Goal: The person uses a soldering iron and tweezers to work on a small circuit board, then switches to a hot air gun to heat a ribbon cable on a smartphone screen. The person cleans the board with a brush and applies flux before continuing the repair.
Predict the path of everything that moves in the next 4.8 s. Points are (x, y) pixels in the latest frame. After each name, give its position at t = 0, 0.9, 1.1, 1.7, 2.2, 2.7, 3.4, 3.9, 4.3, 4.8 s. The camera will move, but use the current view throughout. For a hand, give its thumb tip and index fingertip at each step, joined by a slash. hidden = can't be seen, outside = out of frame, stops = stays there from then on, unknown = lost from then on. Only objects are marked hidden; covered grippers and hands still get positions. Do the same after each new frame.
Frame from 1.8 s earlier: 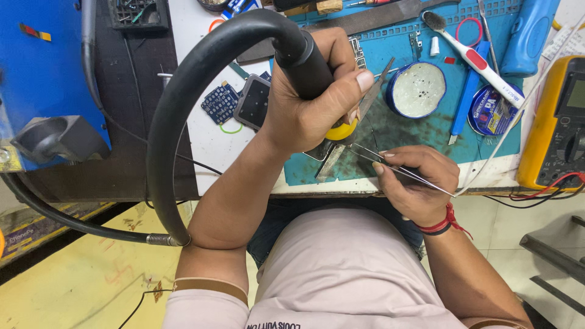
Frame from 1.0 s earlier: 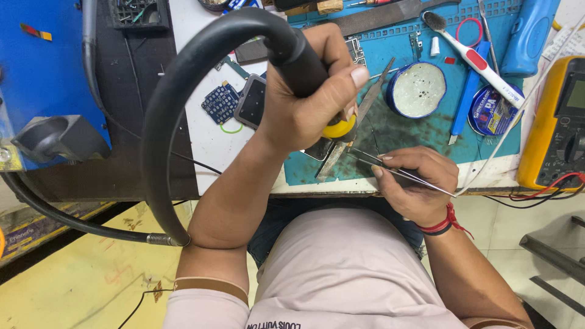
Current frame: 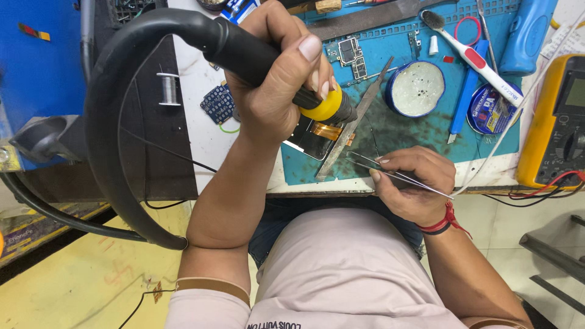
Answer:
black and yellow hot air gun: (288, 79) (87, 233) (5, 218) (26, 139) (31, 158) stops
metal tweezers: (400, 175) (420, 162) (423, 164) (434, 160) (428, 184) (417, 186) (414, 176) (331, 138) (341, 123) (344, 128)
smartphone screen with orange ribbon cable: (291, 126) (291, 126) (291, 126) (291, 126) (291, 126) (292, 115) (288, 112) (281, 118) (284, 115) (287, 114)
small flat metal file: (356, 120) (356, 120) (356, 120) (356, 120) (356, 120) (356, 120) (356, 120) (324, 160) (330, 147) (332, 142)
left hand: (309, 43)/(296, 63) (40, 310)/(68, 233) (1, 295)/(17, 209) (52, 191)/(95, 163) (292, 164)/(271, 151) (305, 155)/(285, 131) (325, 164)/(314, 140) (322, 162)/(316, 157) (311, 159)/(306, 161) (319, 160)/(307, 143)
right hand: (376, 169)/(387, 164) (403, 153)/(417, 146) (404, 153)/(417, 148) (417, 152)/(431, 145) (406, 167)/(421, 165) (397, 171)/(411, 170) (395, 171)/(397, 164) (342, 150)/(312, 132) (355, 138)/(318, 121) (352, 143)/(325, 124)

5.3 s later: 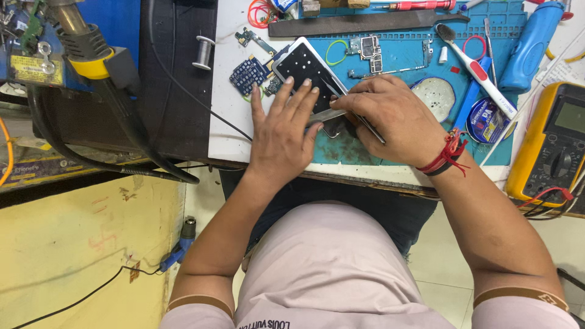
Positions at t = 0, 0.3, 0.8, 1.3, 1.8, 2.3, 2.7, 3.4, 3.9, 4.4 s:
metal tweezers: (354, 109) (396, 105) (381, 124) (384, 129) (381, 133) (374, 133) (360, 139) (386, 133) (415, 128) (402, 140)
smartphone screen with orange ribbon cable: (310, 80) (310, 79) (313, 80) (311, 74) (305, 73) (303, 72) (311, 72) (330, 71) stops
small flat metal file: (340, 111) (355, 105) (360, 107) (359, 110) (355, 114) (350, 117) (345, 118) (343, 123) (344, 123) (339, 123)
left hand: (323, 129)/(315, 90) (334, 130)/(329, 91) (340, 141)/(334, 97) (328, 133)/(334, 100) (315, 135)/(327, 104) (312, 134)/(326, 103) (313, 135)/(297, 85) (319, 137)/(325, 107) (340, 166)/(335, 150) (333, 164)/(326, 153)
right hand: (361, 128)/(337, 105) (382, 113)/(373, 91) (367, 130)/(369, 118) (374, 134)/(369, 122) (373, 139)/(365, 126) (368, 143)/(359, 129) (359, 153)/(347, 136) (378, 142)/(370, 130) (398, 132)/(402, 121) (396, 145)/(396, 120)

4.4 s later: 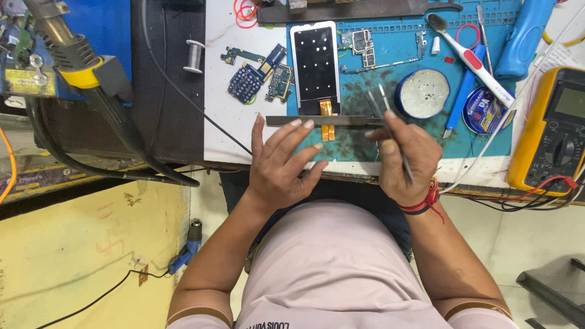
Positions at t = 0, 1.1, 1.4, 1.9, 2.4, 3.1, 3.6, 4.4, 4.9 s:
metal tweezers: (393, 135) (452, 133) (452, 132) (460, 134) (453, 128) (455, 127) (422, 152) (360, 170) (364, 174)
left hand: (327, 162)/(319, 151) (340, 180)/(327, 145) (331, 174)/(315, 150) (295, 154)/(287, 144) (307, 153)/(305, 143) (307, 152)/(307, 145) (307, 154)/(310, 145) (307, 156)/(317, 138) (306, 158)/(309, 142)
right hand: (387, 140)/(387, 116) (439, 126)/(450, 120) (436, 126)/(446, 121) (447, 128)/(457, 122) (437, 124)/(450, 116) (440, 122)/(452, 114) (410, 147)/(418, 142) (347, 168)/(353, 162) (349, 168)/(356, 164)

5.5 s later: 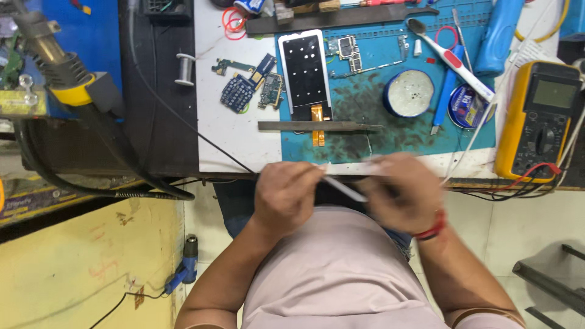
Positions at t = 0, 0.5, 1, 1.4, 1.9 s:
metal tweezers: (340, 186) (259, 147) (279, 147) stops
green-handled soldering iron: hidden hidden (529, 145) (359, 189) (356, 186)
left hand: (312, 178)/(319, 167) (285, 148)/(280, 139) (299, 145)/(293, 138) stops
right hand: (376, 179)/(389, 169) (473, 115)/(495, 106) (443, 156)/(463, 149) (349, 180)/(357, 178) (342, 178)/(351, 176)

